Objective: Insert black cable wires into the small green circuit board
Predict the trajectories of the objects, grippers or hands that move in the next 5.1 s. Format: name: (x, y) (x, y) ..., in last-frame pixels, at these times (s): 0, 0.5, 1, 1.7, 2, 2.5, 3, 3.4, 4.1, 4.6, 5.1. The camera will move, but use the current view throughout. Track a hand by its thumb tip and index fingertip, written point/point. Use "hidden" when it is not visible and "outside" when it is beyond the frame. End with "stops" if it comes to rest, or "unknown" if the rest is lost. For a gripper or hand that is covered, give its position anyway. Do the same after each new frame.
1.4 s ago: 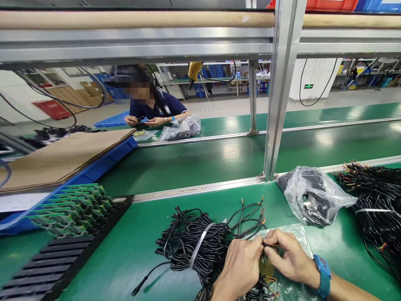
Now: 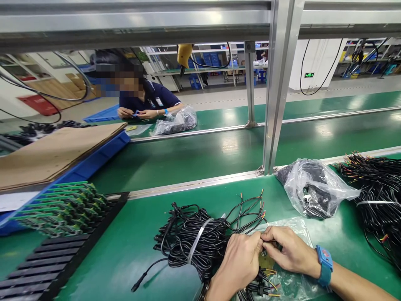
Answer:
black cable with stripped wire ends: (261, 240) (262, 239) (262, 236) (262, 241) (264, 240) (264, 242) (262, 239) (261, 239) (259, 269) hidden hidden
black cable with stripped wire ends: hidden hidden hidden hidden hidden hidden hidden hidden hidden (259, 230) (258, 238)
small black strain relief grommet: (263, 241) (264, 239) (265, 236) (265, 241) (266, 240) (267, 242) (266, 239) (265, 240) (263, 271) hidden hidden
left hand: (256, 241)/(255, 254) (255, 242)/(254, 254) (256, 238)/(256, 252) (256, 244)/(254, 258) (256, 241)/(255, 254) (253, 244)/(256, 256) (257, 239)/(257, 255) (255, 239)/(254, 255) (253, 256)/(248, 274) (247, 245)/(255, 242) (244, 245)/(253, 249)
right hand: (266, 247)/(264, 247) (267, 245)/(267, 245) (269, 242)/(266, 239) (268, 248)/(267, 248) (270, 247)/(269, 245) (271, 249)/(270, 247) (291, 210)/(292, 219) (306, 194)/(302, 199) (304, 198)/(301, 198) (304, 196)/(305, 199) (272, 250)/(269, 246)

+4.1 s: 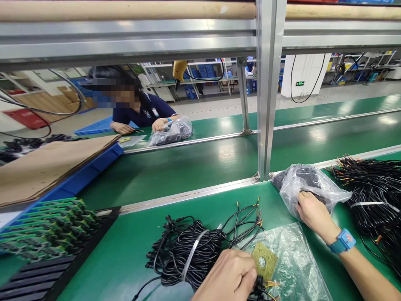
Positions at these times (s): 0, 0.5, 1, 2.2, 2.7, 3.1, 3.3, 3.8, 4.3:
black cable with stripped wire ends: hidden (257, 240) (255, 249) (252, 252) (257, 243) (257, 264) (257, 256) (260, 251) (261, 250)
small black strain relief grommet: hidden hidden hidden hidden (282, 219) (270, 234) (268, 245) stops
left hand: (250, 268)/(245, 288) (244, 257)/(252, 254) (241, 257)/(250, 261) (240, 257)/(247, 258) (248, 249)/(253, 253) (269, 269)/(268, 257) (258, 257)/(264, 263) (258, 253)/(263, 262) (257, 253)/(262, 262)
right hand: (299, 204)/(297, 204) (299, 201)/(300, 204) (269, 260)/(266, 256) (267, 268)/(265, 263) (279, 224)/(274, 222) (269, 237)/(261, 233) (268, 249)/(263, 245) (267, 248)/(263, 245) (268, 250)/(263, 251)

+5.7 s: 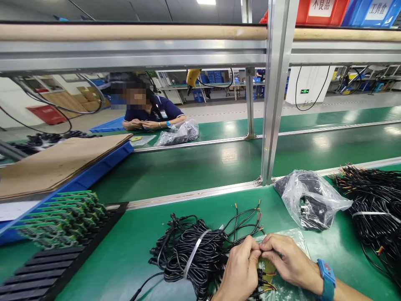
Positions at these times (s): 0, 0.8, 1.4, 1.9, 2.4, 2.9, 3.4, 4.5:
left hand: (252, 249)/(256, 258) (254, 245)/(254, 258) (257, 245)/(253, 259) (256, 245)/(252, 258) (254, 244)/(250, 259) (250, 253)/(252, 264) (252, 259)/(252, 260) (258, 242)/(256, 257)
right hand: (264, 254)/(263, 259) (266, 248)/(266, 249) (267, 247)/(266, 248) (264, 249)/(263, 251) (263, 246)/(262, 251) (260, 251)/(259, 255) (261, 253)/(257, 251) (263, 248)/(263, 248)

